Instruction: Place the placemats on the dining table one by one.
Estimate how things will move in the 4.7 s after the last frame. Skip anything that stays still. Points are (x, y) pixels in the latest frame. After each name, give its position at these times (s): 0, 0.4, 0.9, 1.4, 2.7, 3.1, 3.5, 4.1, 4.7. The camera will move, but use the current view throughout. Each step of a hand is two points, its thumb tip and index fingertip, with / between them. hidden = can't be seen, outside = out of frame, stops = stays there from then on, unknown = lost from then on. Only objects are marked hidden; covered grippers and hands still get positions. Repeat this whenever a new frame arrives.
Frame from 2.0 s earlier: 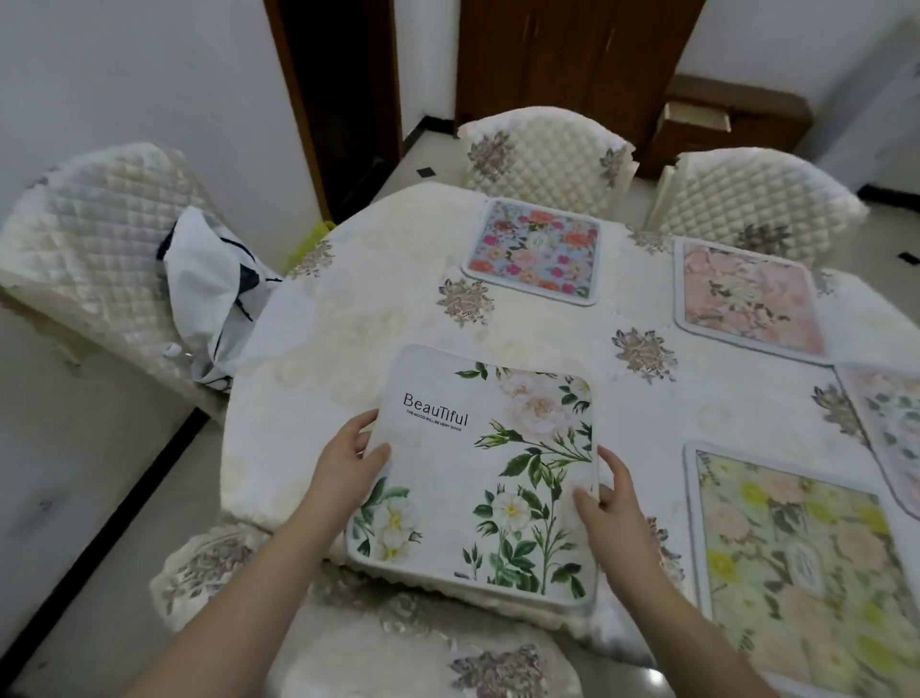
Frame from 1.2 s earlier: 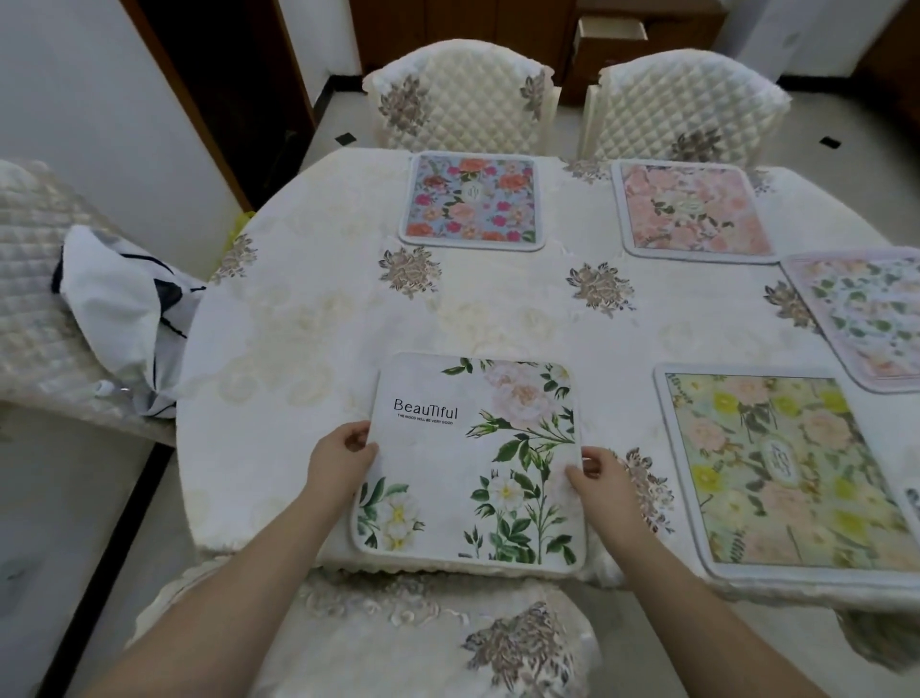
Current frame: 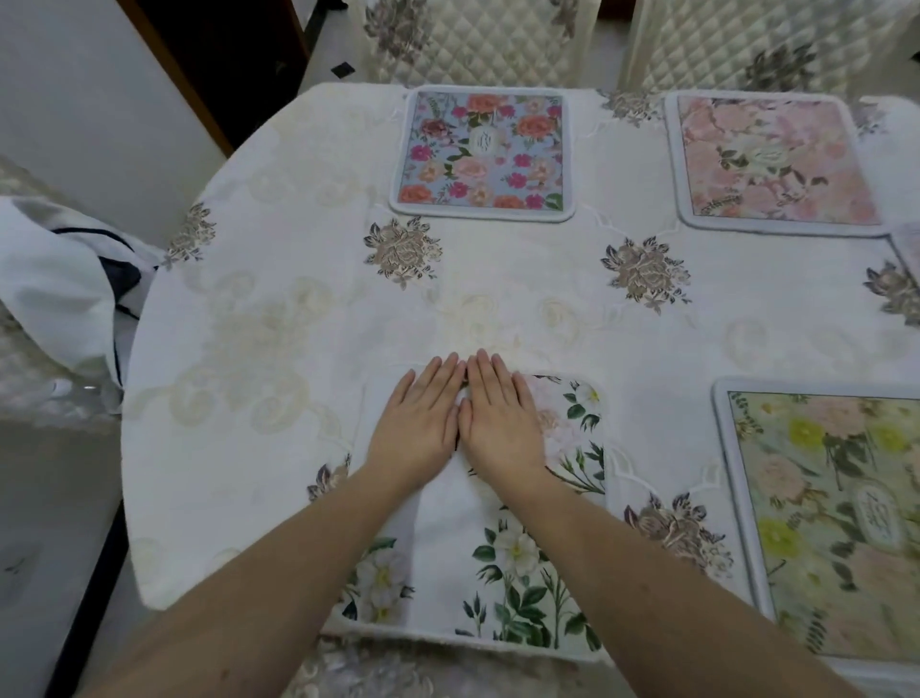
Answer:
left hand: (455, 403)/(456, 366) (449, 416)/(445, 364) (376, 415)/(366, 366) (450, 454)/(448, 406) (452, 555)/(444, 484) (443, 609)/(437, 524) (379, 613)/(390, 532) (467, 581)/(464, 510) outside/(843, 646)
right hand: (469, 400)/(476, 369) (506, 406)/(524, 367) (588, 413)/(601, 371) (487, 467)/(500, 428) (454, 614)/(465, 516) (466, 619)/(480, 528) (561, 631)/(557, 551) (637, 648)/(655, 573) outside

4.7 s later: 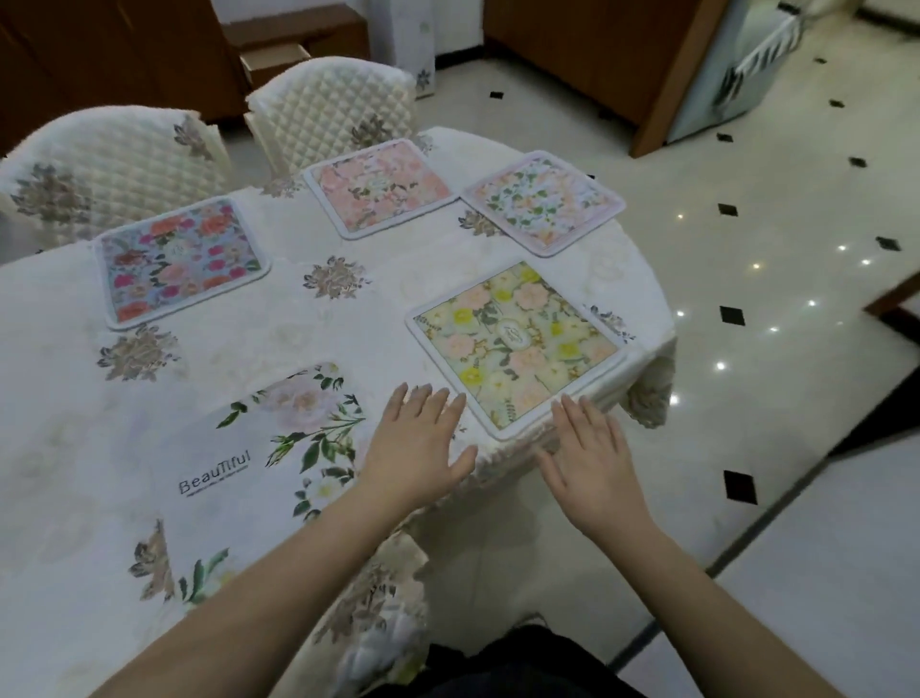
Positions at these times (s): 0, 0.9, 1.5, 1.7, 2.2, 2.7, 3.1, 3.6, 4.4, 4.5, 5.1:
left hand: (475, 442)/(462, 389) (709, 374)/(702, 338) (892, 327)/(889, 294) outside outside outside/(899, 150) outside/(900, 82) (832, 59)/(797, 50) (648, 30)/(613, 30) (635, 32)/(599, 33) (586, 71)/(553, 71)
right hand: (543, 449)/(558, 410) (782, 405)/(806, 383) outside outside outside outside outside (867, 72)/(848, 73) (667, 45)/(654, 50) (650, 46)/(636, 50) (587, 53)/(566, 61)

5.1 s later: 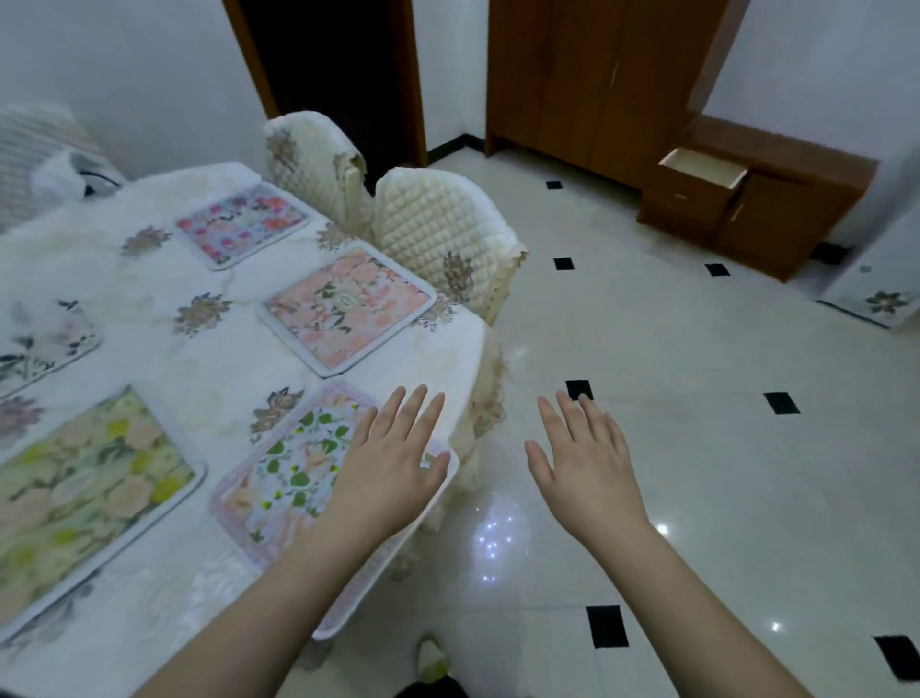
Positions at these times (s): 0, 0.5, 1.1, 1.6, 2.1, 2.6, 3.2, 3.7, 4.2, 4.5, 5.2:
pink-bordered placemat with peach flowers and green leaves: (319, 489) (319, 489) (319, 489) (319, 489) (319, 489) (339, 487) (342, 449) (454, 371) (638, 295) (716, 260) (658, 144)
left hand: (444, 450)/(435, 396) (320, 431)/(304, 390) (303, 481)/(274, 461) (313, 525)/(268, 511) (313, 536)/(256, 535) (265, 539)/(202, 557) (249, 496)/(203, 475) (360, 380)/(335, 348) (544, 276)/(531, 243) (623, 236)/(614, 204) (584, 127)/(576, 107)
right hand: (534, 444)/(547, 418) (376, 401)/(383, 369) (357, 420)/(340, 393) (377, 454)/(358, 416) (384, 462)/(363, 421) (378, 416)/(378, 387) (399, 388)/(399, 354) (535, 339)/(537, 301) (738, 288)/(747, 252) (819, 253)/(827, 221) (740, 129)/(746, 106)

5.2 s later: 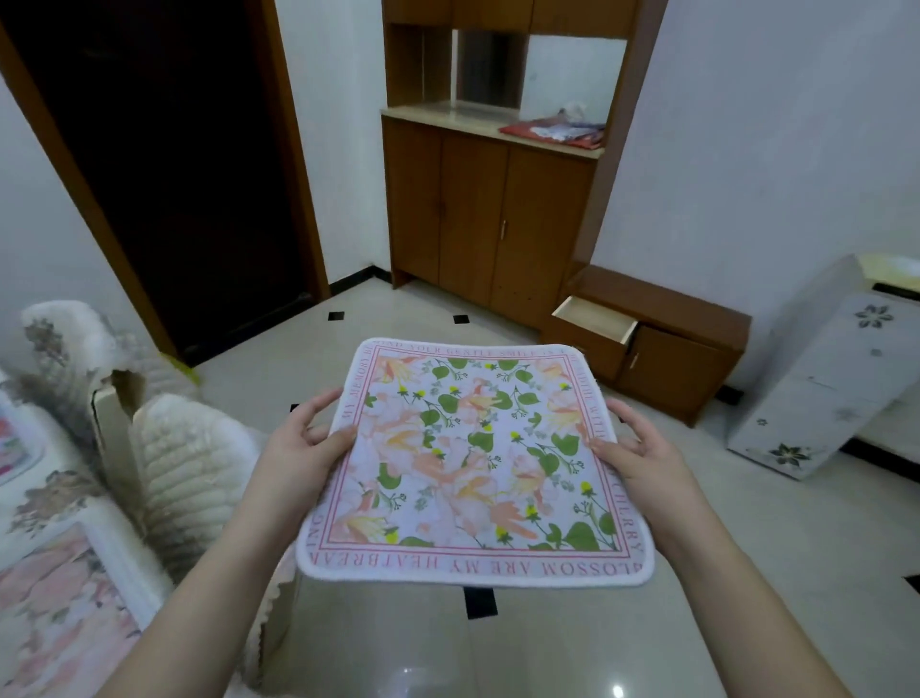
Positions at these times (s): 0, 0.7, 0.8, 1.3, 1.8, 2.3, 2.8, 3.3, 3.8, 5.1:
pink-bordered placemat with peach flowers and green leaves: (474, 453) (449, 319) (448, 304) (386, 268) (307, 238) (269, 219) (212, 206) (109, 205) (43, 206) outside
left hand: (357, 428)/(351, 391) (368, 304)/(359, 281) (371, 291)/(360, 269) (320, 258)/(309, 242) (242, 231)/(226, 218) (212, 217)/(199, 204) (157, 209)/(142, 194) (48, 208)/(25, 198) outside outside
right hand: (587, 441)/(595, 400) (519, 298)/(524, 275) (513, 281)/(517, 260) (439, 245)/(438, 227) (353, 215)/(351, 200) (306, 196)/(302, 184) (244, 184)/(239, 170) (145, 179)/(139, 169) (74, 180)/(67, 174) outside

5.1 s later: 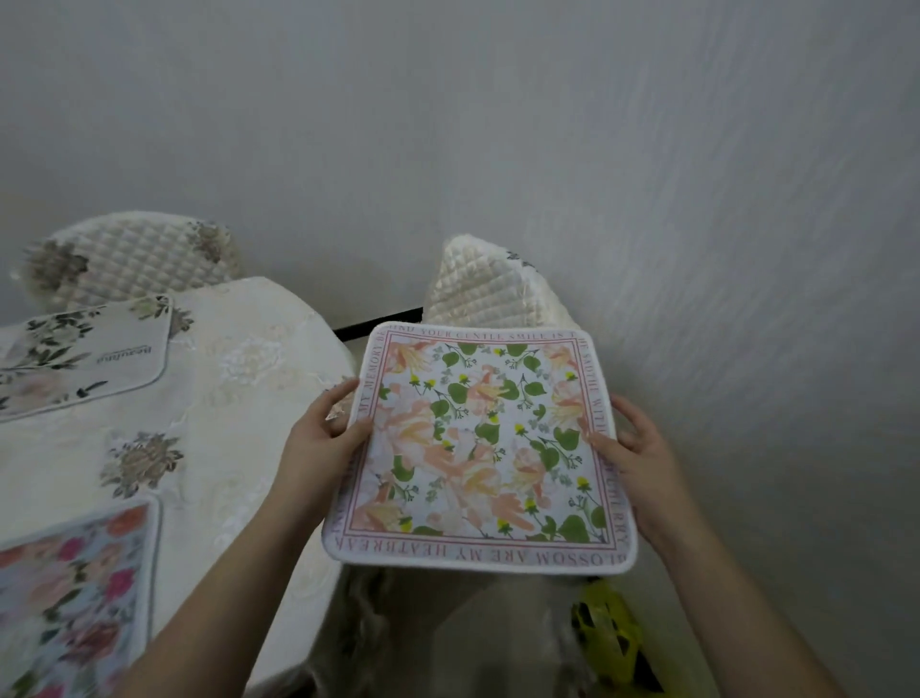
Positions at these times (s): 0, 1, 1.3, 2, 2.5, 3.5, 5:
pink-bordered placemat with peach flowers and green leaves: (482, 440) (353, 363) (303, 390) (283, 401) (278, 396) (270, 412) (270, 412)
left hand: (372, 415)/(362, 381) (263, 408)/(222, 399) (218, 448)/(189, 445) (224, 470)/(210, 471) (261, 468)/(260, 473) (202, 472)/(209, 474) (217, 455)/(171, 462)
right hand: (583, 430)/(598, 395) (406, 315)/(399, 294) (346, 332)/(336, 317) (311, 343)/(303, 339) (271, 336)/(262, 340) (240, 366)/(222, 370) (214, 380)/(192, 371)

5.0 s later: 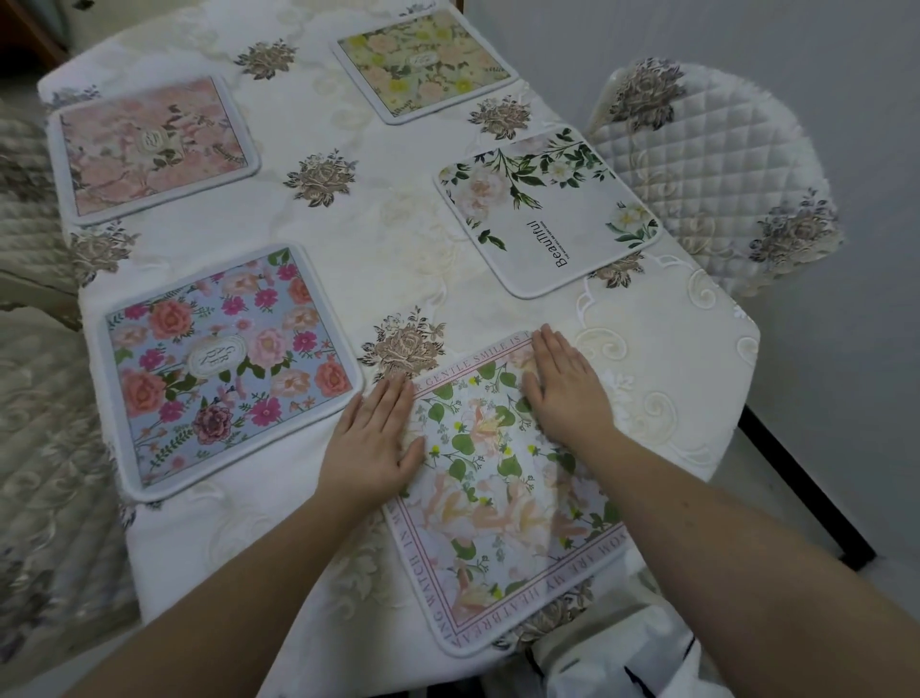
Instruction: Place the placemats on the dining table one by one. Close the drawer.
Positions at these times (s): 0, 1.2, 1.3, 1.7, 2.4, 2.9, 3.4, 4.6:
left hand: (420, 434)/(406, 382) (443, 462)/(442, 412) (428, 466)/(430, 415) (456, 467)/(455, 423) (434, 496)/(445, 446) (377, 523)/(394, 465) (352, 616)/(391, 539) outside
right hand: (531, 370)/(540, 333) (599, 454)/(607, 416) (613, 456)/(618, 419) (486, 485)/(499, 441) (563, 518)/(588, 475) (475, 575)/(522, 532) (362, 684)/(410, 594) outside/(170, 691)

